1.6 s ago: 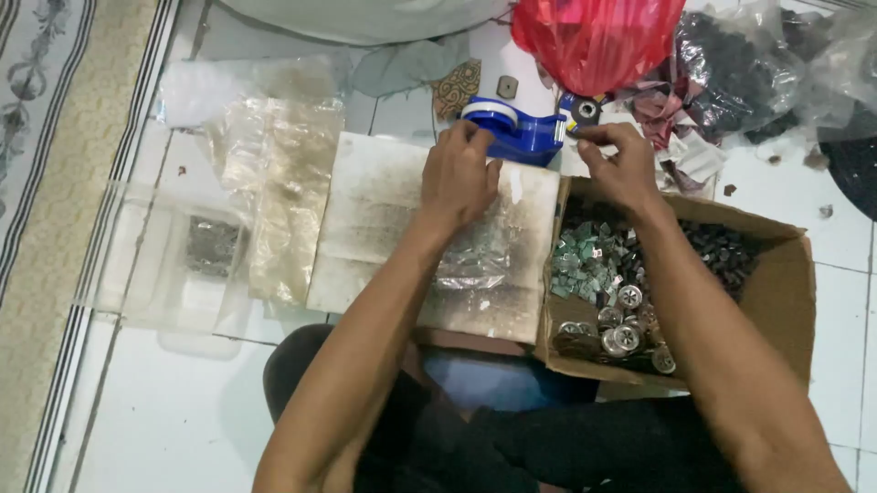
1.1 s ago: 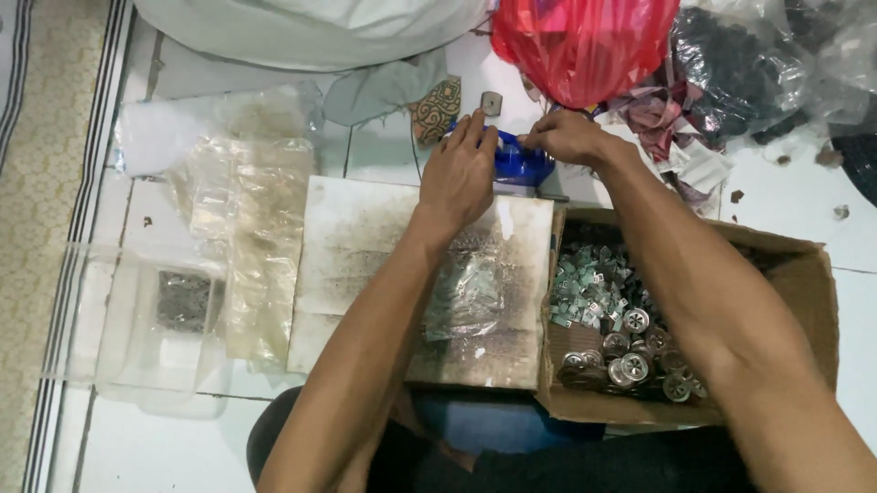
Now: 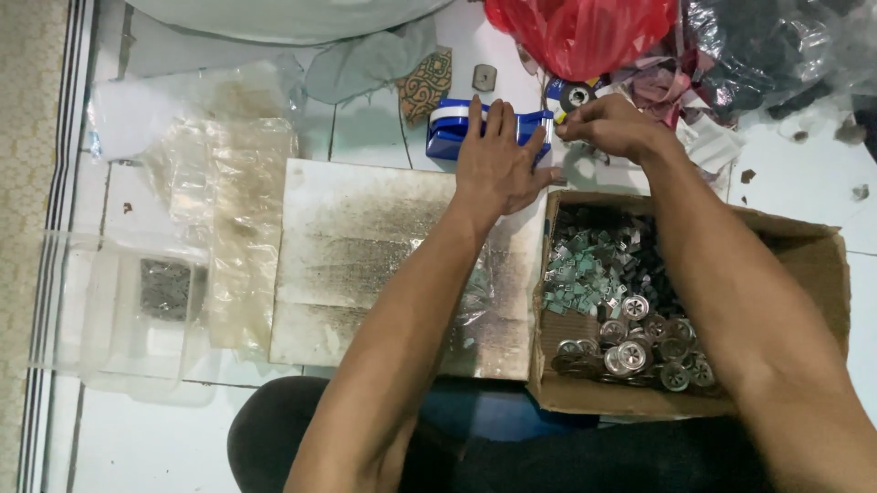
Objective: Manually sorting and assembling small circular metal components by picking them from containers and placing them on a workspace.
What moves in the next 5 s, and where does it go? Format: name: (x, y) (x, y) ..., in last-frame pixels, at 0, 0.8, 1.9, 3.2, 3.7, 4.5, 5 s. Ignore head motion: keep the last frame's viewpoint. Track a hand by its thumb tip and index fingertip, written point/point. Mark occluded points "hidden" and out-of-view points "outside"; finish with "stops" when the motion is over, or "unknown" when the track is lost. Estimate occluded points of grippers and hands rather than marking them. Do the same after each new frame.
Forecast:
small clear plastic bag of metal parts: (469, 285) (469, 285) (469, 285) (451, 267) (458, 249) (467, 277) (465, 278)
strip of clear adhesive tape: (556, 126) (557, 121) (482, 224) (490, 199) (501, 201) (513, 213) (519, 219)
left hand: (559, 169)/(538, 127) (542, 148)/(530, 89) (467, 221)/(432, 177) (441, 248)/(430, 204) (441, 229)/(457, 216) (452, 269)/(437, 257) (438, 255)/(432, 262)
right hand: (561, 134)/(567, 140) (578, 132)/(569, 116) (504, 239)/(490, 222) (478, 224)/(485, 198) (497, 220)/(513, 203) (495, 252)/(515, 223) (497, 241)/(519, 211)

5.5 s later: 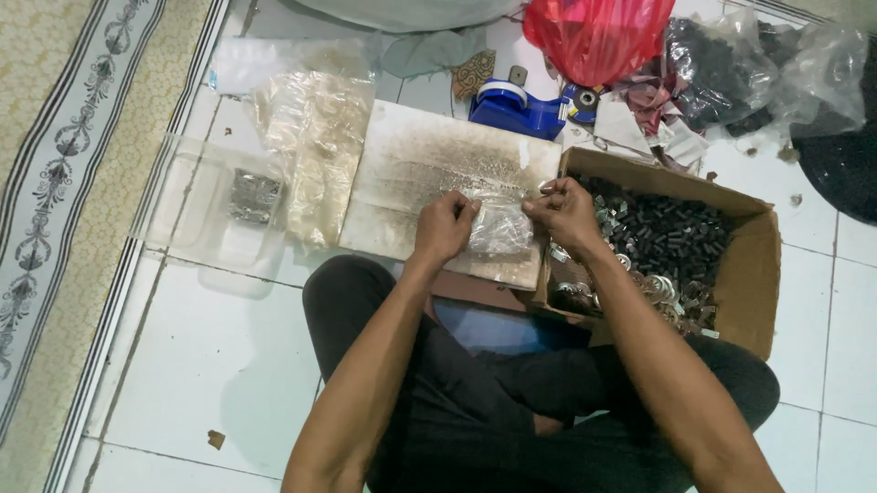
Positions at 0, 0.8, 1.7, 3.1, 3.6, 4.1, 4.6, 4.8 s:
strip of clear adhesive tape: (548, 190) (547, 191) (545, 189) (548, 181) (543, 181) (520, 193) (497, 220) (495, 213)
left hand: (475, 204)/(469, 214) (486, 226)/(468, 207) (487, 224)/(467, 215) (476, 208)/(472, 216) (487, 212)/(485, 211) (497, 223)/(492, 223) (497, 228)/(489, 214) (494, 232)/(488, 212)
right hand: (524, 207)/(545, 190) (520, 219)/(545, 189) (524, 208)/(543, 185) (518, 205)/(548, 171) (517, 208)/(541, 174) (521, 193)/(534, 200) (500, 228)/(512, 219) (501, 223)/(513, 212)

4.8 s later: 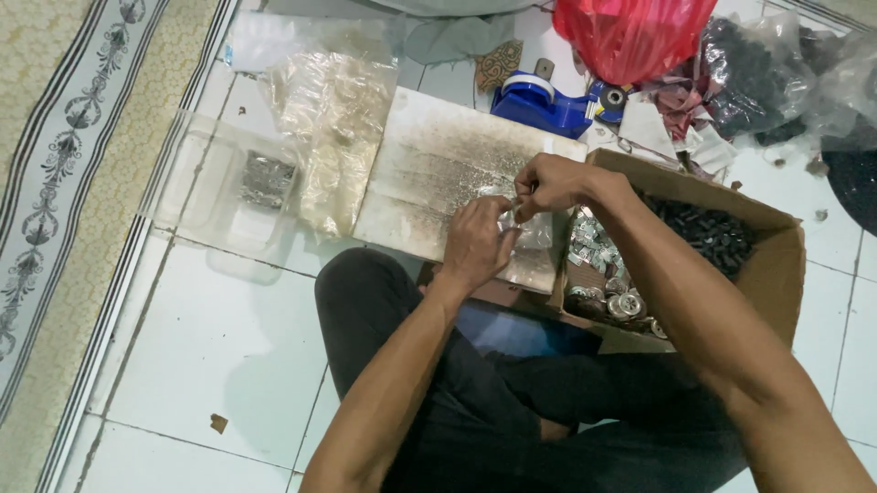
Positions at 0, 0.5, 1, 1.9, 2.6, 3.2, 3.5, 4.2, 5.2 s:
small clear plastic bag of metal parts: (528, 227) (529, 225) (531, 222) (529, 220) (530, 222) (518, 223) (522, 218) (515, 215) (463, 176)
left hand: (513, 229)/(509, 209) (522, 228)/(516, 217) (519, 227)/(519, 222) (520, 229)/(519, 226) (521, 230)/(521, 225) (514, 227)/(507, 194) (510, 244)/(517, 194) (498, 228)/(480, 215) (462, 186)/(440, 176)
right hand: (520, 219)/(534, 209) (523, 214)/(526, 199) (520, 194)/(519, 187) (524, 183)/(528, 185) (524, 193)/(525, 192) (525, 236)/(534, 203) (526, 244)/(528, 221) (539, 220)/(537, 214) (480, 183)/(485, 165)

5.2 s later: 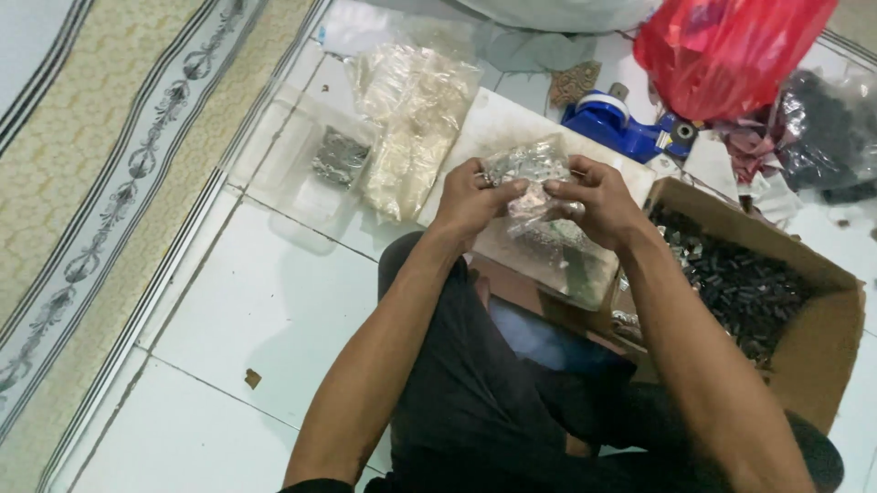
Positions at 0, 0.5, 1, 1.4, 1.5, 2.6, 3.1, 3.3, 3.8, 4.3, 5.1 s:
small clear plastic bag of metal parts: (528, 178) (337, 173) (318, 198) (333, 207) (336, 207) (339, 205) (339, 205) (340, 209) (337, 210) (340, 208) (342, 186)
left hand: (527, 186)/(504, 174) (333, 198)/(307, 196) (306, 221)/(276, 220) (319, 218)/(313, 186) (320, 216)/(323, 183) (341, 229)/(309, 176) (339, 230)/(329, 185) (324, 212)/(329, 185) (316, 198)/(318, 185) (324, 205)/(327, 202) (576, 240)/(575, 219)
right hand: (544, 186)/(551, 171) (359, 178)/(369, 153) (339, 198)/(342, 180) (346, 204)/(348, 197) (348, 206)/(351, 203) (348, 196)/(343, 192) (353, 209)/(345, 186) (349, 206)/(348, 188) (350, 206)/(352, 193) (348, 205)/(349, 197) (669, 244)/(678, 230)

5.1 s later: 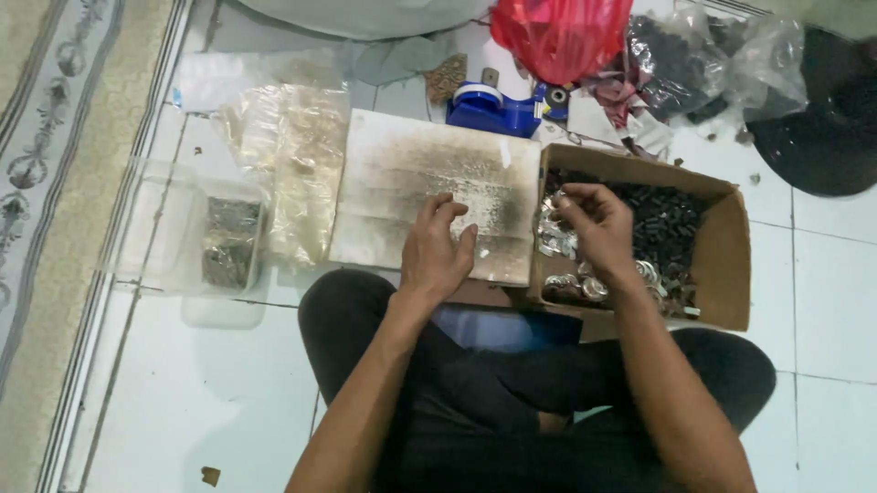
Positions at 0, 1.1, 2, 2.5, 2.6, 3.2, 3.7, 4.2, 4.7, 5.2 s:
handful of round metal discs: hidden hidden (580, 294) (581, 291) (583, 287) (501, 200) (449, 196) (444, 194) (434, 195) (434, 195)
left hand: (471, 231)/(465, 211) (559, 294)/(556, 281) (559, 305)/(551, 301) (566, 273)/(566, 275) (579, 275)/(576, 278) (487, 196)/(496, 179) (435, 185)/(430, 157) (441, 186)/(436, 166) (511, 227)/(513, 220) (577, 299)/(562, 294)
right hand: (563, 204)/(566, 188) (578, 311)/(575, 287) (581, 307)/(581, 291) (586, 301)/(580, 286) (588, 300)/(580, 277) (491, 207)/(500, 184) (435, 229)/(456, 167) (438, 197)/(440, 192) (566, 236)/(570, 230) (576, 298)/(586, 289)

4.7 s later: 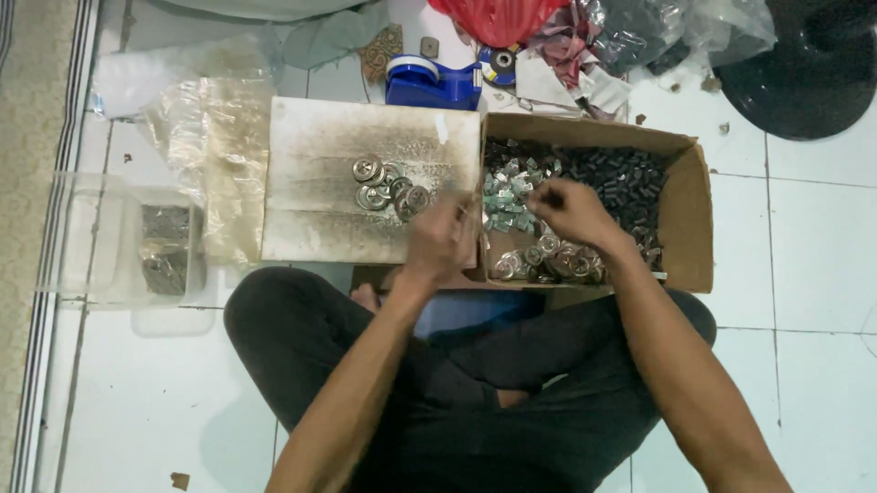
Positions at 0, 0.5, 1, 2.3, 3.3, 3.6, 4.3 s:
handful of round metal discs: (391, 188) (391, 188) (391, 188) (391, 188) (391, 188) (386, 168) (402, 171)
handful of round metal discs: hidden hidden (545, 257) (557, 234) (428, 174) (420, 180) (416, 175)
left hand: (472, 209)/(473, 201) (551, 273)/(537, 269) (548, 275)/(541, 259) (558, 234)/(556, 214) (386, 181)/(369, 146) (416, 216)/(374, 152) (419, 198)/(384, 146)
right hand: (532, 212)/(536, 205) (550, 272)/(560, 262) (551, 275)/(558, 271) (574, 228)/(571, 222) (429, 167)/(421, 138) (424, 164)/(420, 151) (415, 172)/(402, 155)

